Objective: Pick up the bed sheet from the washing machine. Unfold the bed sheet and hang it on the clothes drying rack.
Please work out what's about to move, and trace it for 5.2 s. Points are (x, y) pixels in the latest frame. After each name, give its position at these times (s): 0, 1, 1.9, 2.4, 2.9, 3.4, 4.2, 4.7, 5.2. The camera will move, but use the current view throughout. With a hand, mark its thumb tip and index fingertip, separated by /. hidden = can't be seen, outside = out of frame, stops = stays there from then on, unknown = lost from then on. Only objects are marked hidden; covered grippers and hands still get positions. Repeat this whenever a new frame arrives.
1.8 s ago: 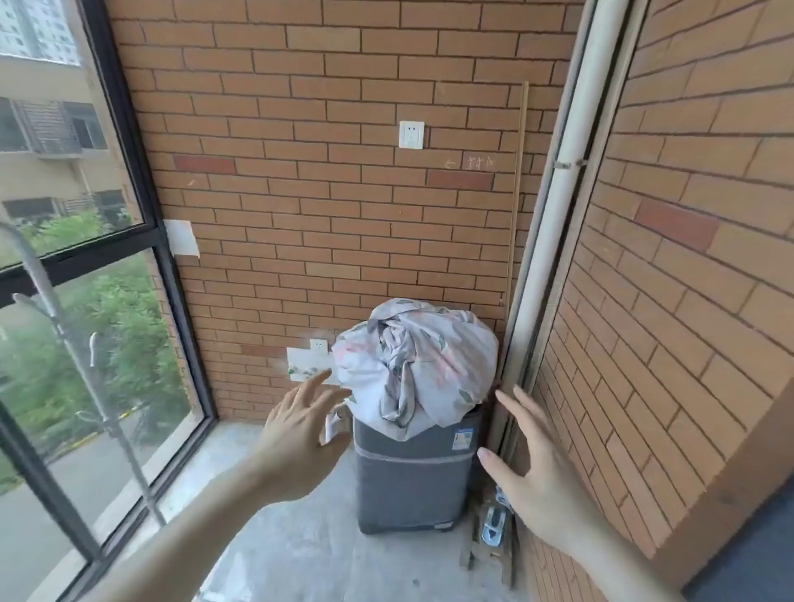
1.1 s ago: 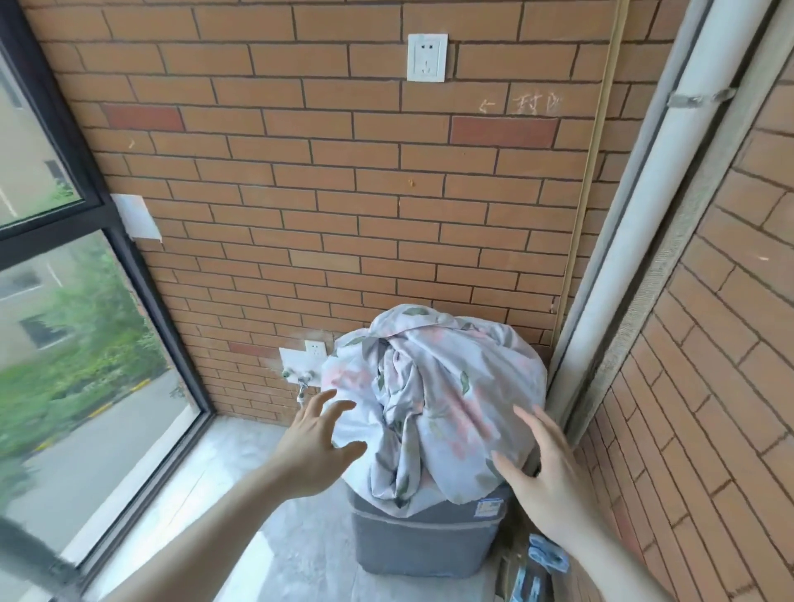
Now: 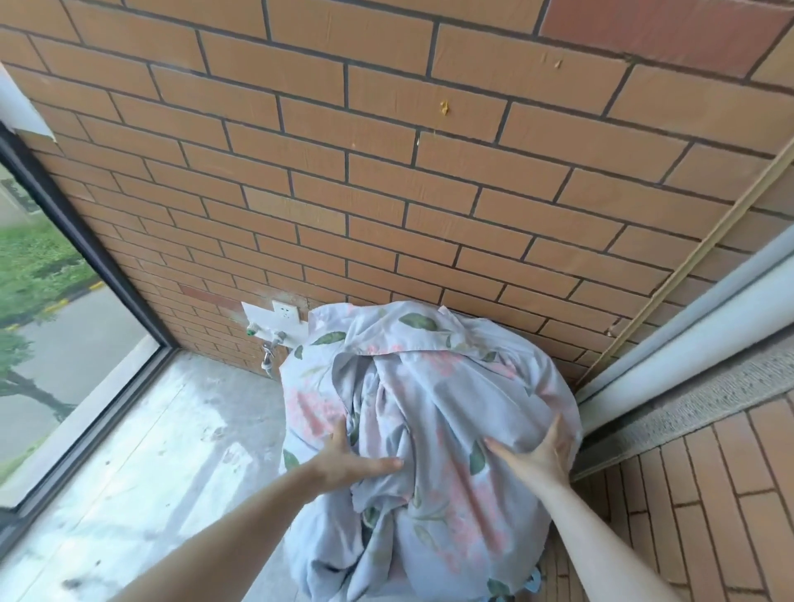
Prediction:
pale grey floral bed sheet: (426, 447) (425, 441) (479, 258) hidden hidden hidden hidden hidden hidden
left hand: (403, 461)/(342, 415) (378, 445)/(382, 416) (347, 48)/outside unknown
right hand: (483, 438)/(559, 415) (473, 413)/(481, 406) (661, 72)/(701, 45) unknown

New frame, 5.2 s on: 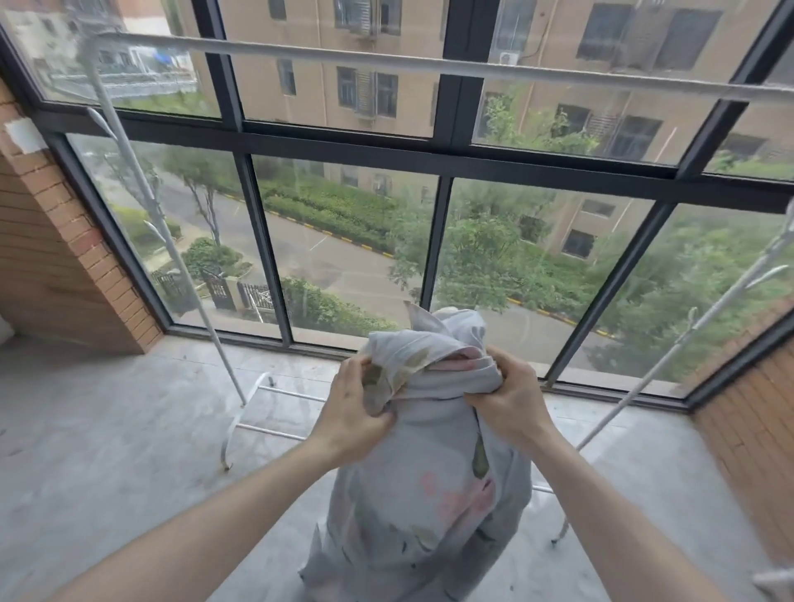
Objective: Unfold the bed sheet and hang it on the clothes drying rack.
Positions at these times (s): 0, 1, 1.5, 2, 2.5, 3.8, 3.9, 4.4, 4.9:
pale grey floral bed sheet: (422, 472) (378, 459) (327, 469) (344, 491) (323, 505) (322, 411) (325, 416) (341, 393) (341, 253)
left hand: (391, 410)/(376, 363) (313, 226)/(324, 244) (348, 254)/(344, 279) (341, 374)/(326, 375) (348, 340)/(374, 340) (326, 264)/(327, 255) (326, 268)/(328, 279) (304, 218)/(310, 230) (138, 28)/(138, 55)
right hand: (472, 391)/(460, 374) (465, 466)/(473, 406) (365, 368)/(388, 389) (379, 359)/(392, 372) (393, 449)/(414, 396) (336, 234)/(347, 259) (341, 260)/(350, 277) (411, 385)/(408, 408) (430, 21)/(459, 93)

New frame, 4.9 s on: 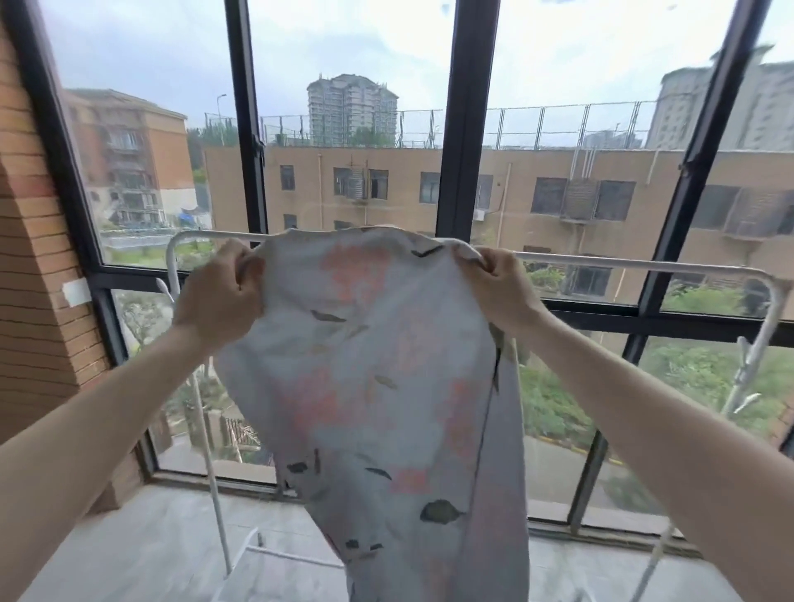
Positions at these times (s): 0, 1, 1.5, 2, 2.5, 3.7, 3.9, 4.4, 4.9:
pale grey floral bed sheet: (391, 403) (388, 469) (436, 433) (381, 442) (436, 494) (390, 492) (379, 490) (440, 436) (404, 454)
left hand: (259, 256)/(254, 271) (402, 288)/(407, 308) (345, 313)/(315, 336) (285, 314)/(260, 322) (475, 388)/(465, 374) (445, 339)/(446, 353) (417, 337)/(422, 350) (376, 285)/(339, 315) (408, 299)/(364, 320)
right hand: (452, 251)/(474, 288) (479, 508)/(480, 517) (633, 234)/(616, 248) (564, 291)/(573, 309) (480, 301)/(465, 313) (434, 449)/(420, 428) (440, 471)/(462, 489) (507, 262)/(544, 282) (482, 404)/(490, 354)

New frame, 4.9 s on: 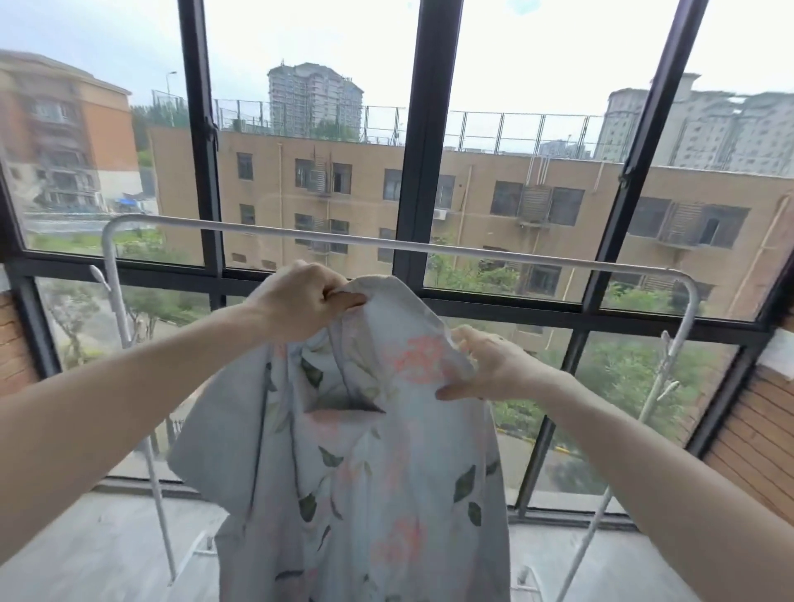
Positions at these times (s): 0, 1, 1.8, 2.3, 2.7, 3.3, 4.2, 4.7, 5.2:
pale grey floral bed sheet: (360, 447) (310, 469) (341, 426) (319, 444) (283, 364) (166, 338) (168, 326) (139, 360) (158, 275)
left hand: (366, 293)/(322, 314) (355, 314)/(329, 312) (201, 291)/(235, 296) (236, 286)/(217, 306) (162, 245)/(114, 278) (58, 193)/(6, 214) (82, 208)/(24, 217) (30, 188)/outside (16, 129)/outside
right hand: (436, 397)/(445, 349) (330, 354)/(336, 327) (391, 305)/(417, 326) (367, 388)/(393, 407) (360, 216)/(375, 250) (271, 212)/(301, 247) (263, 240)/(282, 264) (263, 290)/(290, 316) (266, 60)/(276, 103)

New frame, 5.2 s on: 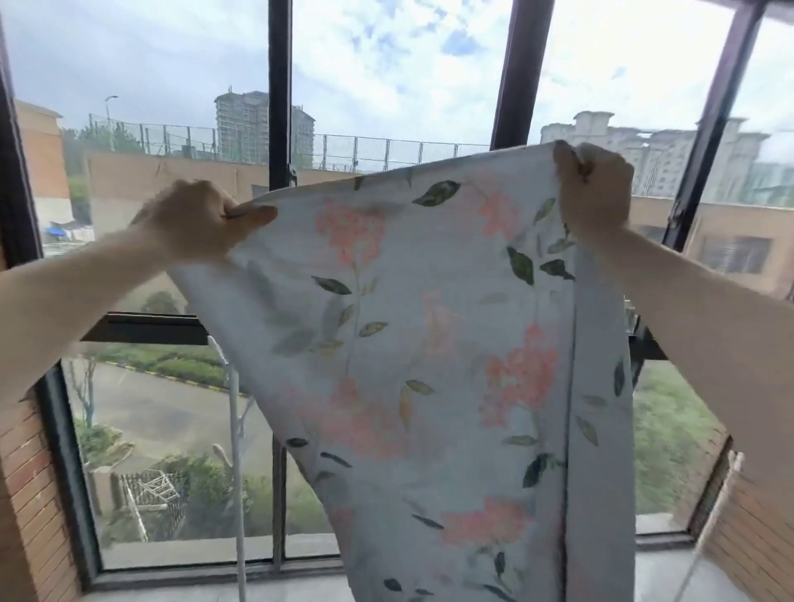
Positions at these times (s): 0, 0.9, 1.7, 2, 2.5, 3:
pale grey floral bed sheet: (440, 366) (380, 436) (385, 444) (373, 436) (375, 461) (377, 470)
left hand: (279, 209)/(228, 245) (275, 222)/(218, 239) (325, 281)/(311, 272) (295, 283)/(279, 292) (378, 341)/(354, 337) (339, 269)/(347, 278)
right hand: (565, 140)/(578, 183) (502, 245)/(535, 284) (481, 267)/(503, 294) (469, 269)/(494, 299) (439, 272)/(469, 303) (437, 420)/(458, 437)

